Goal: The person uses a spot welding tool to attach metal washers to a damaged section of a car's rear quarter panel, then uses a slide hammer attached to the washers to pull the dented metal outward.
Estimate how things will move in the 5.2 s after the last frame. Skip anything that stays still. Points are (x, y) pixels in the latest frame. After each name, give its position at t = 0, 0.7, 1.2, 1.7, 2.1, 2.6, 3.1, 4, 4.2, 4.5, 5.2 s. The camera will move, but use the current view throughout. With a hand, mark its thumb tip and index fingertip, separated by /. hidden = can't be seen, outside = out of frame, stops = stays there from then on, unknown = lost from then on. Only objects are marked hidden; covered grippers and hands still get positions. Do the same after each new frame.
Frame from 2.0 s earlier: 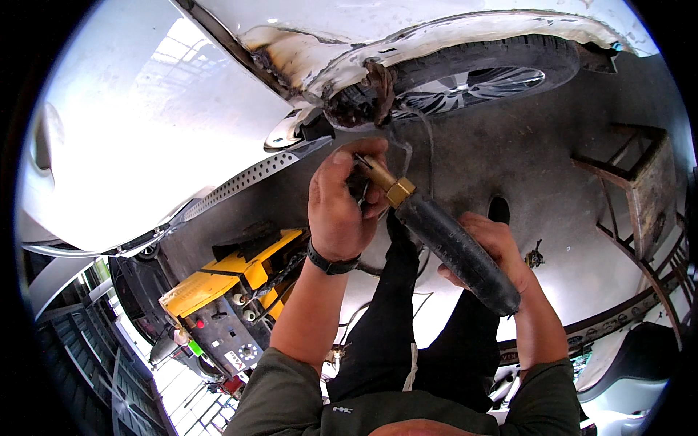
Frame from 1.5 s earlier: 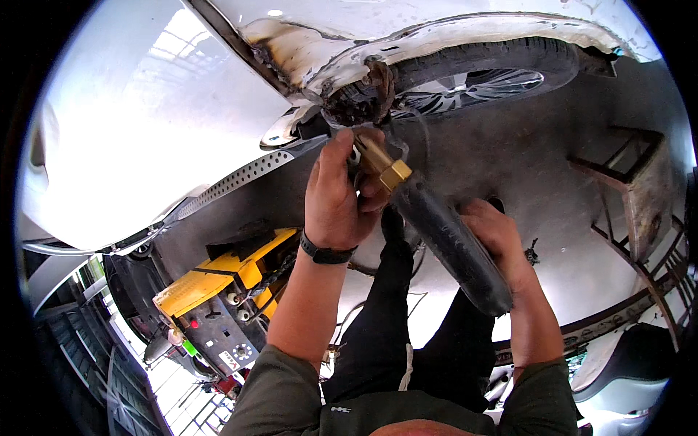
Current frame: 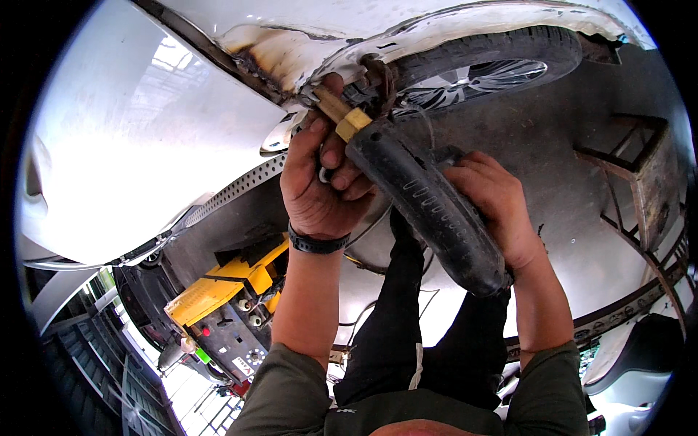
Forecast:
black spot welding gun with brass tip: (420, 196) (416, 199) (449, 235) (468, 255) (468, 251) (462, 254) (456, 271) (327, 302) (312, 307) (339, 315) (499, 303)
bunch of metal washers: (325, 170) (324, 176) (348, 202) (356, 187) (362, 180) (356, 193) (303, 245) (245, 310) (238, 318) (231, 327) (370, 248)
left hand: (309, 123)/(335, 80) (302, 127)/(331, 106) (319, 170)/(349, 166) (339, 157)/(356, 143) (337, 150)/(353, 145) (325, 157)/(348, 148) (290, 229)/(301, 235) (203, 368)/(207, 370) (198, 373)/(201, 374) (222, 325)/(221, 311) (360, 229)/(378, 214)
right hand: (449, 211)/(437, 175) (444, 212)/(434, 175) (470, 243)/(459, 217) (477, 273)/(474, 246) (470, 279)/(463, 248) (463, 282)/(455, 252) (454, 296)/(454, 278) (347, 327)/(336, 318) (331, 331)/(321, 320) (346, 334)/(346, 327) (490, 324)/(499, 306)

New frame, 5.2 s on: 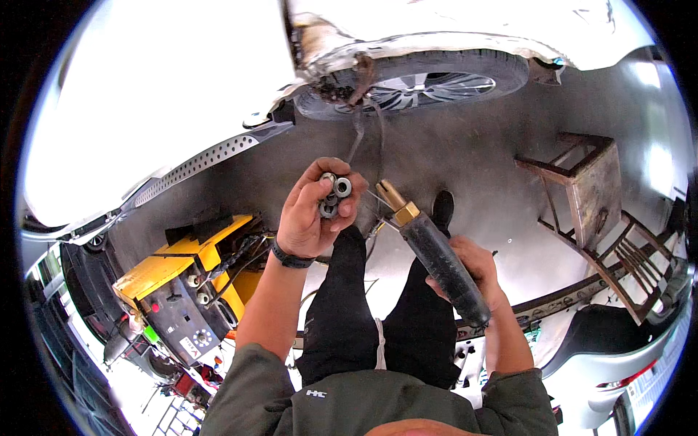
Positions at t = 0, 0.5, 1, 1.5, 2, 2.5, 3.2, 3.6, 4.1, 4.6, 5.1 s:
black spot welding gun with brass tip: (438, 258) (445, 250) (431, 241) (423, 234) (400, 186) (400, 162) (396, 160) (400, 161) (416, 201) (431, 210) (421, 214)
bunch of metal washers: (334, 194) (363, 177) (361, 168) (359, 168) (343, 127) (341, 120) (338, 117) (341, 118) (335, 147) (327, 141) (333, 141)
left hand: (328, 177)/(343, 168) (357, 161)/(365, 156) (350, 150)/(360, 144) (348, 146)/(363, 141) (323, 97)/(341, 85) (319, 83)/(345, 75) (316, 81)/(339, 74) (324, 80)/(347, 77) (315, 127)/(347, 106) (318, 123)/(343, 113) (317, 117)/(343, 110)
right hand: (432, 279)/(438, 260) (438, 272)/(445, 255) (420, 263)/(431, 253) (415, 256)/(424, 242) (404, 210)/(404, 177) (398, 187)/(403, 162) (396, 185)/(400, 152) (403, 187)/(408, 158) (414, 217)/(417, 187) (412, 240)/(416, 219) (403, 240)/(415, 233)

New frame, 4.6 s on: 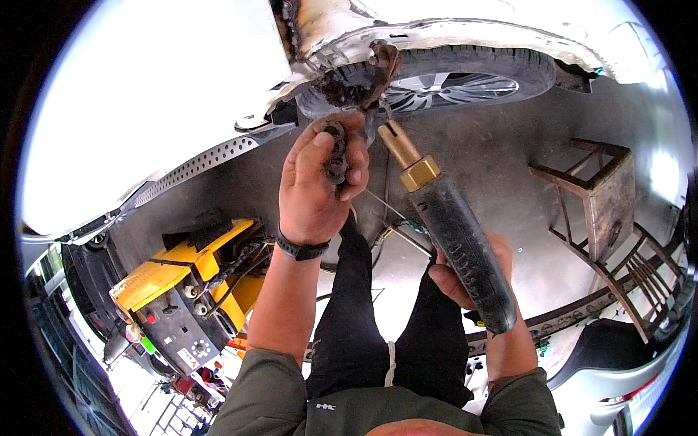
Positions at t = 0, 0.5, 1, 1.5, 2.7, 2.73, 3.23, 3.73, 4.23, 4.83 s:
black spot welding gun with brass tip: (456, 238) (443, 243) (443, 243) (446, 225) (435, 178) (434, 178) (430, 179) (429, 179) (426, 184) (436, 224)
bunch of metal washers: (334, 155) (341, 154) (351, 170) (362, 150) (358, 130) (358, 130) (354, 130) (357, 130) (347, 145) (337, 167)
left hand: (322, 132)/(354, 119) (322, 124)/(354, 115) (335, 142)/(367, 134) (340, 106)/(370, 104) (331, 74)/(358, 63) (332, 74)/(357, 63) (333, 75)/(350, 82) (334, 73)/(355, 70) (320, 98)/(349, 75) (321, 139)/(349, 114)
right hand: (432, 271)/(438, 249) (422, 273)/(436, 264) (421, 283)/(427, 262) (420, 269)/(428, 248) (419, 211)/(427, 186) (420, 210)/(428, 186) (420, 210)/(430, 188) (421, 208)/(429, 187) (418, 216)/(427, 182) (424, 253)/(434, 223)

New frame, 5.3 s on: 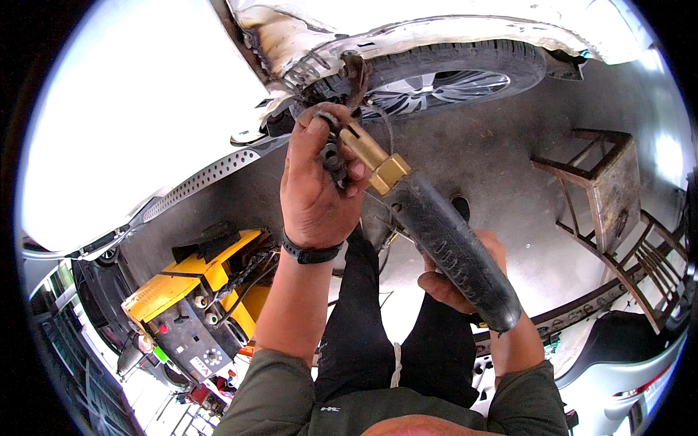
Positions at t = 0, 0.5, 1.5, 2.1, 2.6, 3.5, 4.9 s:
black spot welding gun with brass tip: (443, 238) (444, 236) (450, 196) (448, 167) (431, 177) (418, 178) (614, 255)
bunch of metal washers: (332, 155) (344, 161) (355, 148) (349, 154) (338, 142) (331, 136) (439, 298)
left hand: (307, 123)/(332, 119) (321, 123)/(354, 116) (329, 94)/(352, 91) (315, 104)/(341, 71) (310, 95)/(344, 73) (304, 90)/(341, 64) (446, 281)/(444, 294)
right hand: (420, 288)/(425, 256) (419, 282)/(427, 255) (429, 238)/(443, 221) (426, 223)/(430, 184) (428, 205)/(435, 174) (424, 209)/(425, 168) (610, 267)/(616, 254)

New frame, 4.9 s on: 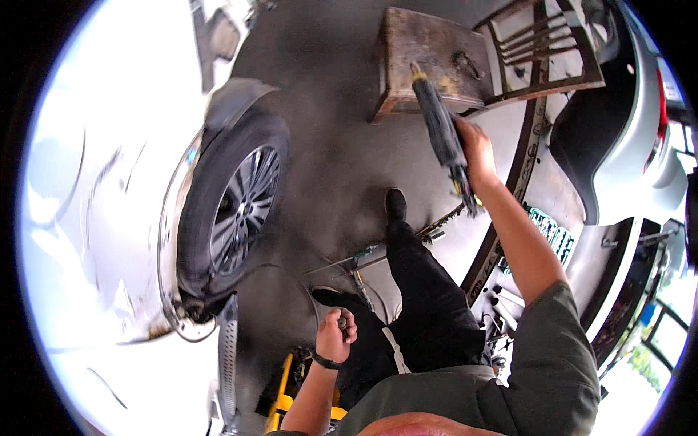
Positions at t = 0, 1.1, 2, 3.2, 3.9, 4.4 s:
black spot welding gun with brass tip: (442, 129) (444, 64) (444, 64) (444, 64) hidden hidden
bunch of metal washers: (344, 324) (407, 70) (406, 62) hidden hidden hidden
left hand: (337, 311)/(345, 318) (405, 57)/(410, 63) (415, 41)/(407, 52) (533, 143)/(527, 143) (508, 245)/(502, 240) (535, 227)/(532, 218)
right hand: (456, 137)/(449, 121) (454, 95)/(458, 84) (424, 234)/(424, 233) (290, 259)/(289, 255) (288, 258)/(290, 255) (355, 207)/(353, 206)

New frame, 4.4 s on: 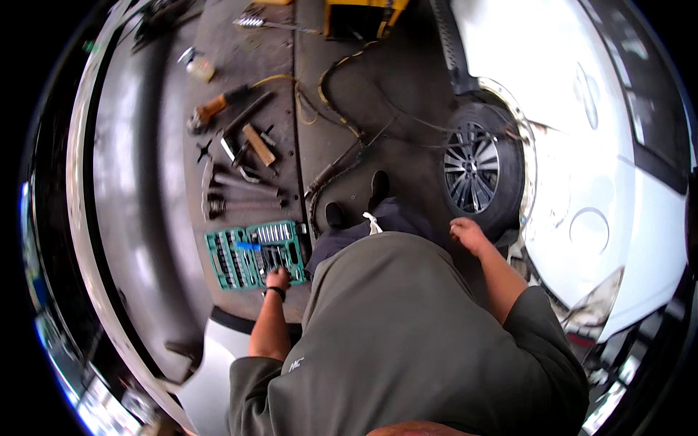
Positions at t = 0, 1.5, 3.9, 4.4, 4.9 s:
long screwdriver with green handle: (374, 140) (374, 140) (373, 130) (458, 86) (487, 96)
left hand: (274, 268)/(280, 273) (366, 56)/(366, 61) unknown
right hand: (448, 229)/(445, 227) (448, 208)/(445, 208) (366, 133)/(366, 134) (464, 83)/(466, 85) (492, 86)/(489, 88)

